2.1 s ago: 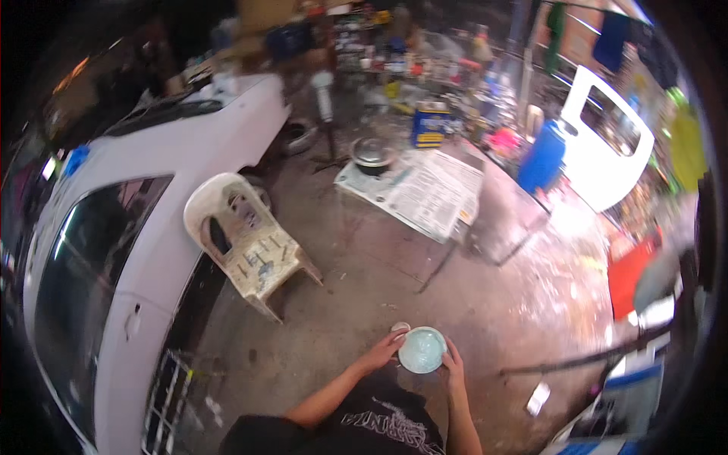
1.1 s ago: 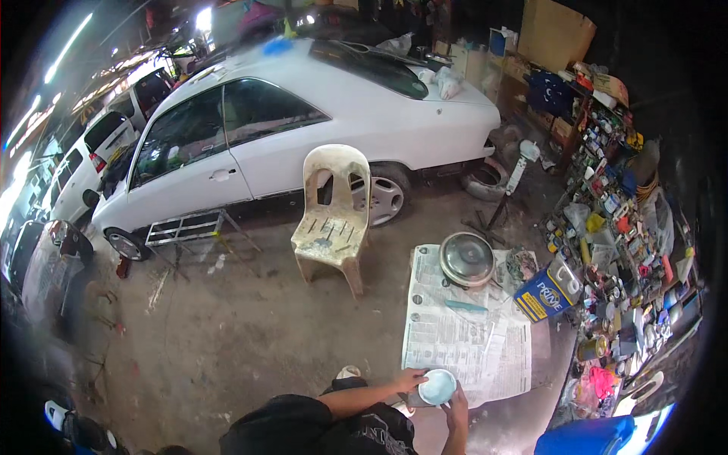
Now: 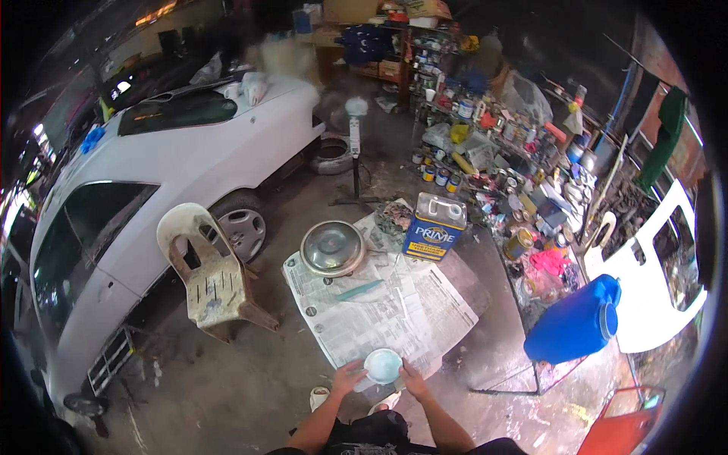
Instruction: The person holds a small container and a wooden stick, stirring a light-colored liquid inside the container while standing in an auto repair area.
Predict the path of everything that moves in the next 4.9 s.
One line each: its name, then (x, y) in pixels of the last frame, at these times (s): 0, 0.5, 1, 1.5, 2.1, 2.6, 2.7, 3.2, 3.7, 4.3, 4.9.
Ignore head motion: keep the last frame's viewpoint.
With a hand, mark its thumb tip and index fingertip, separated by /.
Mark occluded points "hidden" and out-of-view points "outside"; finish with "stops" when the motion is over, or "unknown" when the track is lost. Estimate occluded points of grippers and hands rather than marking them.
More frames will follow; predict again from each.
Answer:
stained white plastic chair: (208, 271) (208, 271) (208, 271) (206, 262) (201, 251) (183, 250) (181, 249) (174, 239) (183, 207) hidden hidden
left hand: (366, 372)/(359, 362) (279, 376)/(276, 368) (213, 395)/(214, 400) (200, 230)/(191, 227) (194, 216)/(189, 221) (177, 223)/(168, 229) (175, 223)/(167, 231) (173, 224)/(168, 234) (274, 184)/(275, 187) (343, 146)/(350, 152) (401, 128)/(402, 131)
right hand: (399, 369)/(402, 360) (395, 376)/(403, 367) (256, 348)/(256, 338) (252, 277)/(254, 272) (260, 229)/(265, 227) (281, 238)/(286, 235) (285, 239)/(291, 239) (277, 211)/(282, 212) (286, 182)/(287, 185) (342, 133)/(347, 138) (414, 134)/(411, 133)

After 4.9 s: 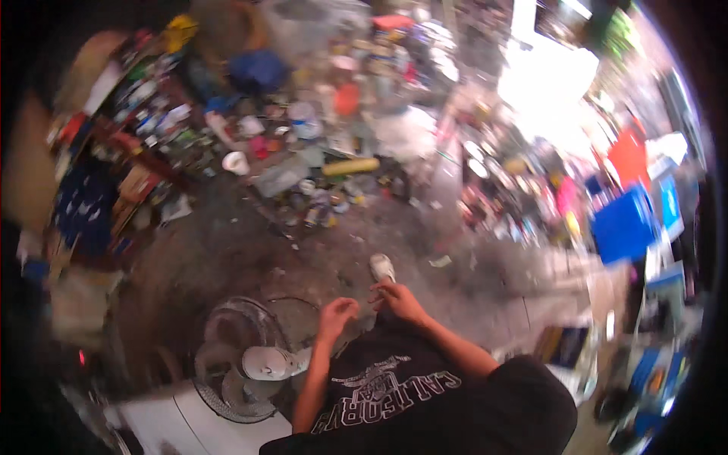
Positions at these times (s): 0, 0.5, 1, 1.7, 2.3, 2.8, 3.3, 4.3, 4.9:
white paper cup of brown liquid: (235, 163) (235, 163) (241, 165) (234, 202) (236, 176) (292, 148) (315, 156) (323, 159) (322, 159)
dark utility knife: hidden hidden hidden (295, 114) (290, 154) (352, 171) (337, 143) (346, 146) (346, 149)
left hand: (353, 305)/(354, 303) (309, 203)/(340, 202) (257, 177)/(233, 159) (249, 213)/(232, 197) (248, 190)/(236, 168) (300, 172)/(305, 135) (293, 128)/(291, 105) (246, 114)/(245, 114) (194, 57)/(201, 55)
right hand: (381, 291)/(372, 293) (348, 208)/(344, 211) (440, 253)/(443, 256) (285, 129)/(294, 128) (288, 162)/(297, 163) (331, 191)/(344, 181) (308, 171)/(324, 155) (316, 173)/(336, 158) (312, 175)/(332, 160)

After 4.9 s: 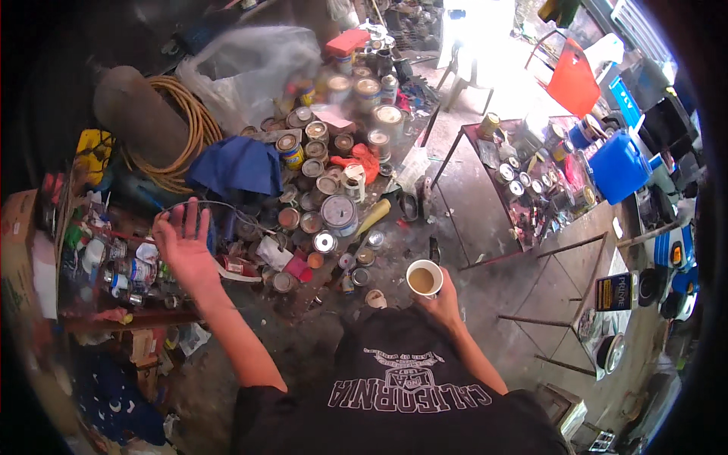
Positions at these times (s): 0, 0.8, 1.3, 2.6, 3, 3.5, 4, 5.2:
white paper cup of brown liquid: (423, 278) (465, 262) (533, 253) (542, 257) (545, 280) (543, 306) (549, 331) outside
dark utility knife: (433, 250) (477, 239) hidden (559, 245) (563, 269) (562, 301) (567, 334) outside
thin green stick: hidden hidden hidden hidden (420, 144) (490, 156) (526, 185) (609, 400)
left hand: (159, 223)/(166, 212) (349, 223)/(366, 224) (374, 191)/(373, 186) (352, 174)/(361, 174) (420, 164)/(416, 161) (480, 168)/(481, 162) (518, 196)/(518, 190) (613, 387)/(607, 388)
right hand: (414, 295)/(424, 268) (454, 276)/(468, 254) (519, 259)/(535, 245) (529, 256)/(541, 253) (531, 278)/(543, 276) (531, 302)/(544, 302) (540, 324)/(553, 331) (543, 446)/outside

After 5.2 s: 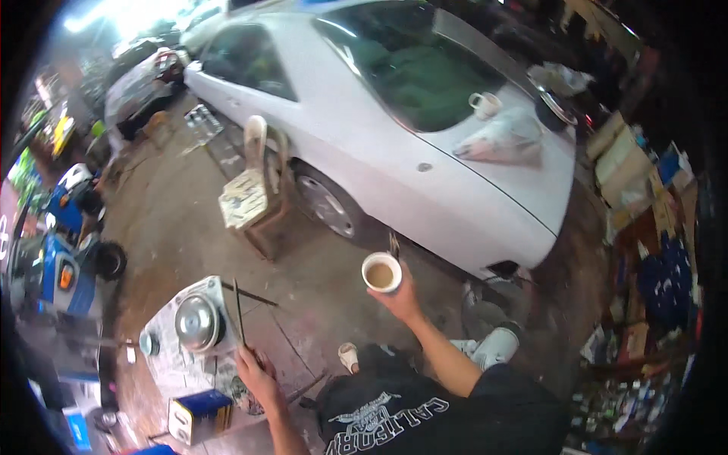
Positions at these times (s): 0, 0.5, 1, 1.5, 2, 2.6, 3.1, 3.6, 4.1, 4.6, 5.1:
white paper cup of brown liquid: (381, 273) (428, 180) (447, 157) (472, 141) (496, 148) (501, 158) (489, 200) (461, 260) (415, 428) outside outside
dark utility knife: (394, 245) (443, 158) (457, 140) (489, 130) (516, 141) (524, 155) (519, 207) (484, 285) hidden hidden hidden
thin green stick: (240, 315) hidden hidden hidden hidden (490, 92) (492, 104) (528, 145) (575, 221) (612, 339) (603, 377)
white ceramic mug: (487, 106) (487, 106) (487, 106) (487, 106) (487, 106) (487, 106) (491, 115) (482, 87) (493, 101) (586, 374) (596, 399)
thin bent wire: hidden (355, 14) hidden hidden hidden (503, 106) (509, 115) (497, 107) hidden hidden hidden
left hand: (239, 347)/(251, 348) outside outside outside (483, 24)/(484, 21) (475, 85)/(473, 90) (481, 103)/(479, 106) (469, 65)/(471, 66) (483, 68)/(485, 64) (597, 327)/(590, 333) (591, 370)/(588, 372)
right hand: (371, 289)/(386, 263) (416, 191)/(434, 173) (444, 167)/(455, 148) (462, 147)/(480, 132) (479, 147)/(503, 142) (487, 157)/(514, 154) (471, 187)/(500, 202) (447, 240)/(474, 272) (408, 403)/(431, 434) outside outside

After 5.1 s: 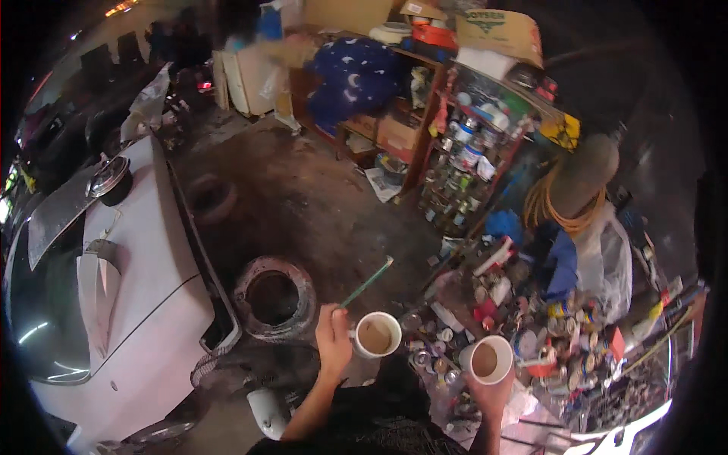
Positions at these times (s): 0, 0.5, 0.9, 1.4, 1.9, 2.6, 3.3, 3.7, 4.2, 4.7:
white paper cup of brown liquid: (490, 359) (404, 164) (337, 92) (302, 72) (291, 65) (289, 60) (279, 74) (267, 103) (281, 151) (341, 221)
dark utility knife: hidden hidden (338, 77) (304, 64) (297, 60) (301, 57) (291, 73) (274, 107) (277, 162) (341, 253)
thin green stick: (366, 283) (342, 199) (279, 137) (263, 78) (285, 19) (292, 44) (301, 74) (298, 96) (334, 144) hidden
white ceramic mug: (377, 336) (356, 193) (299, 113) (271, 60) (291, 21) (304, 23) (295, 19) hidden hidden hidden
left hand: (338, 313)/(344, 311) (323, 210)/(328, 215) (271, 143)/(276, 148) (254, 84)/(257, 87) (279, 25)/(282, 28) (298, 25)/(301, 26) (293, 69)/(296, 74) (301, 92)/(302, 95) (329, 149)/(333, 153) (327, 208)/(348, 227)
right hand: (460, 375)/(495, 344) (392, 182)/(401, 151) (331, 103)/(337, 86) (294, 77)/(301, 70) (287, 67)/(293, 64) (280, 61)/(293, 60) (272, 76)/(283, 73) (262, 102)/(269, 104) (282, 147)/(279, 156) (339, 216)/(338, 239)

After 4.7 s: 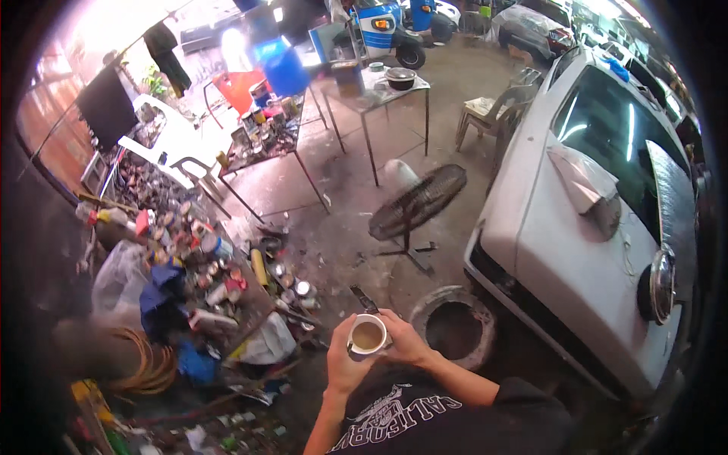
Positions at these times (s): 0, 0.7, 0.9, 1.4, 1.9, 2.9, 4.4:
white paper cup of brown liquid: (366, 336) (301, 154) (322, 121) (371, 72) (372, 64) (377, 70) (379, 67)
dark utility knife: (364, 300) (358, 162) (385, 154) (424, 99) (455, 105) (500, 122) (379, 73)
left hand: (386, 352)/(353, 314) (313, 176)/(295, 158) (328, 141)/(316, 126) (373, 85)/(364, 73) (378, 72)/(370, 65) (380, 81)/(365, 75) (403, 79)/(399, 82)
right hand: (373, 353)/(369, 318) (357, 172)/(361, 165) (382, 162)/(392, 156) (424, 101)/(424, 104) (456, 105)/(459, 108) (502, 121)/(504, 122) (385, 72)/(381, 71)

